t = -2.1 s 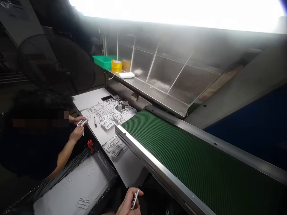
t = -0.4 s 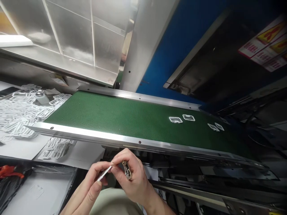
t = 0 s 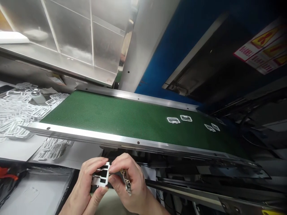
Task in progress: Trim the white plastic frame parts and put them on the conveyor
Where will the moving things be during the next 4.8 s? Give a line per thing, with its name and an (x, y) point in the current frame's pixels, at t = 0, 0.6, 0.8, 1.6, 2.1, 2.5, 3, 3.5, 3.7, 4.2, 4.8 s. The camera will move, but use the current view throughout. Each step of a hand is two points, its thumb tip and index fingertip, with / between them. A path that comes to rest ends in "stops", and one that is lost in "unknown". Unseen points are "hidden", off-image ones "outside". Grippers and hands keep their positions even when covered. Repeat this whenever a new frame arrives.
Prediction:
small cutters with beige handles: (126, 181) (122, 175) (121, 175) (116, 176) (115, 177) (113, 176) (120, 181) (117, 185) (116, 184) (114, 183) (124, 171)
white plastic frame part: (101, 174) (98, 174) (98, 175) (93, 177) (92, 178) (92, 178) (96, 182) (97, 185) (97, 184) (96, 183) (89, 183)
left hand: (102, 181)/(105, 162) (99, 180)/(103, 161) (99, 180)/(102, 162) (95, 181)/(97, 164) (96, 183)/(96, 165) (95, 181)/(97, 165) (86, 182)/(98, 184) (90, 184)/(101, 187) (90, 184)/(100, 186) (90, 181)/(101, 185) (79, 179)/(93, 186)
right hand: (110, 179)/(111, 172) (114, 189)/(118, 161) (113, 186)/(117, 161) (113, 177)/(113, 163) (112, 180)/(112, 164) (111, 178)/(111, 167) (114, 191)/(113, 168) (111, 195)/(112, 176) (111, 193)/(112, 178) (111, 188)/(111, 174) (118, 173)/(112, 177)

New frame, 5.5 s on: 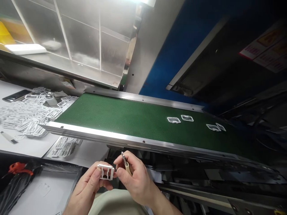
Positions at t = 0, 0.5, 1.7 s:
small cutters with beige handles: (126, 164) (123, 161) (119, 175)
white plastic frame part: (106, 172) (106, 166) (61, 151)
left hand: (101, 165)/(111, 169) (98, 176)/(101, 169) (61, 154)/(60, 155)
right hand: (116, 172)/(115, 168) (115, 154)/(120, 160) (114, 178)/(115, 182)

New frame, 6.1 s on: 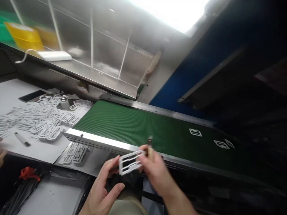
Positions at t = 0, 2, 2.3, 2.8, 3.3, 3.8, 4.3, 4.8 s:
small cutters with beige handles: (150, 149) outside (182, 197) (165, 199) (177, 203) (174, 207) (171, 202) (169, 201)
white plastic frame part: (131, 162) hidden (153, 194) (143, 202) (155, 203) (149, 201) (148, 201) (148, 207)
right hand: (143, 153)/(142, 152) (195, 208)/(192, 201) (168, 196)/(165, 188) (153, 200)/(151, 195) (160, 198)/(162, 195) (157, 202)/(160, 199) (154, 198)/(156, 193) (153, 198)/(154, 192)

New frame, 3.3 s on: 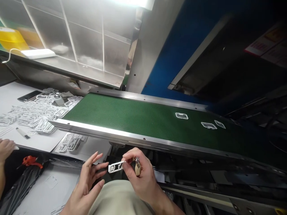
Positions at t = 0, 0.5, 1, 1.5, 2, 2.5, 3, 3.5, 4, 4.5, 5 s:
small cutters with beige handles: (137, 167) (134, 169) (133, 166) (131, 165) (129, 161) (125, 156) (124, 155) (121, 164) (124, 162) (120, 168) (119, 166)
white plastic frame part: (117, 167) (114, 167) (113, 167) (111, 170) (106, 162) (110, 162) (110, 164) (101, 165) (102, 165) (102, 167) (100, 167)
left hand: (101, 173)/(98, 155) (108, 167)/(112, 167) (108, 171)/(111, 165) (105, 173)/(110, 173) (107, 154)/(105, 149) (110, 158)/(111, 153) (102, 167)/(111, 153) (103, 171)/(106, 153) (104, 173)/(106, 153) (104, 173)/(106, 153) (102, 171)/(104, 153)
right hand: (124, 164)/(124, 160) (120, 167)/(121, 163) (120, 164)/(119, 159) (117, 164)/(117, 158) (119, 165)/(114, 155) (114, 161)/(111, 155) (114, 159)/(112, 155) (110, 168)/(108, 160) (112, 167)/(111, 157) (116, 173)/(114, 155) (119, 165)/(114, 155)

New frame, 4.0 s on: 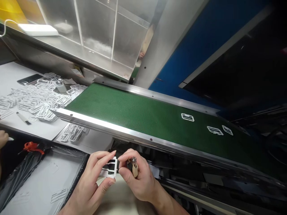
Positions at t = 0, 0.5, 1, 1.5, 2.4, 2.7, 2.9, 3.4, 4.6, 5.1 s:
small cutters with beige handles: (134, 167) (127, 171) (126, 169) (130, 166) (122, 174) (121, 173) (121, 173) (129, 158) (126, 153) (129, 149)
white plastic frame part: (109, 167) (108, 168) (106, 168) (105, 165) (102, 174) (102, 173) (102, 173) (102, 170) (111, 157) (111, 153)
left hand: (110, 174)/(113, 153) (109, 174)/(112, 153) (107, 172)/(111, 153) (99, 171)/(111, 159) (95, 175)/(109, 173) (96, 173)/(108, 173) (96, 173)/(108, 174) (92, 170)/(107, 172) (107, 168)/(105, 150) (102, 162)/(100, 146)
right hand: (120, 171)/(119, 161) (123, 175)/(121, 157) (126, 167)/(121, 156) (121, 183)/(120, 160) (118, 182)/(115, 167) (118, 181)/(114, 167) (118, 180)/(114, 168) (120, 167)/(116, 161) (119, 151)/(119, 149) (121, 149)/(120, 148)

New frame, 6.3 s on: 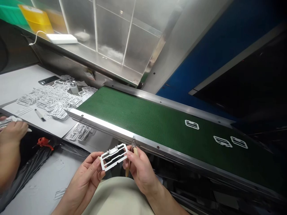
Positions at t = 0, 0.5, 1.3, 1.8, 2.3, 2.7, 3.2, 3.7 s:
small cutters with beige handles: (134, 151) (126, 154) (128, 156) (148, 160) (200, 143) (190, 145) (184, 145) (183, 146)
white plastic frame part: (114, 157) (108, 163) (90, 145) (89, 140) stops
left hand: (103, 158)/(102, 154) (102, 168)/(100, 165) (87, 147)/(86, 148) (87, 145)/(86, 145) (89, 144)/(85, 144) (90, 146)/(85, 145) (83, 132)/(76, 132) (80, 131)/(74, 132)
right hand: (128, 150)/(125, 152) (117, 155)/(117, 157) (120, 156)/(121, 157) (140, 158)/(139, 158) (186, 138)/(188, 136) (178, 140)/(179, 138) (173, 141)/(175, 139) (172, 142)/(174, 139)

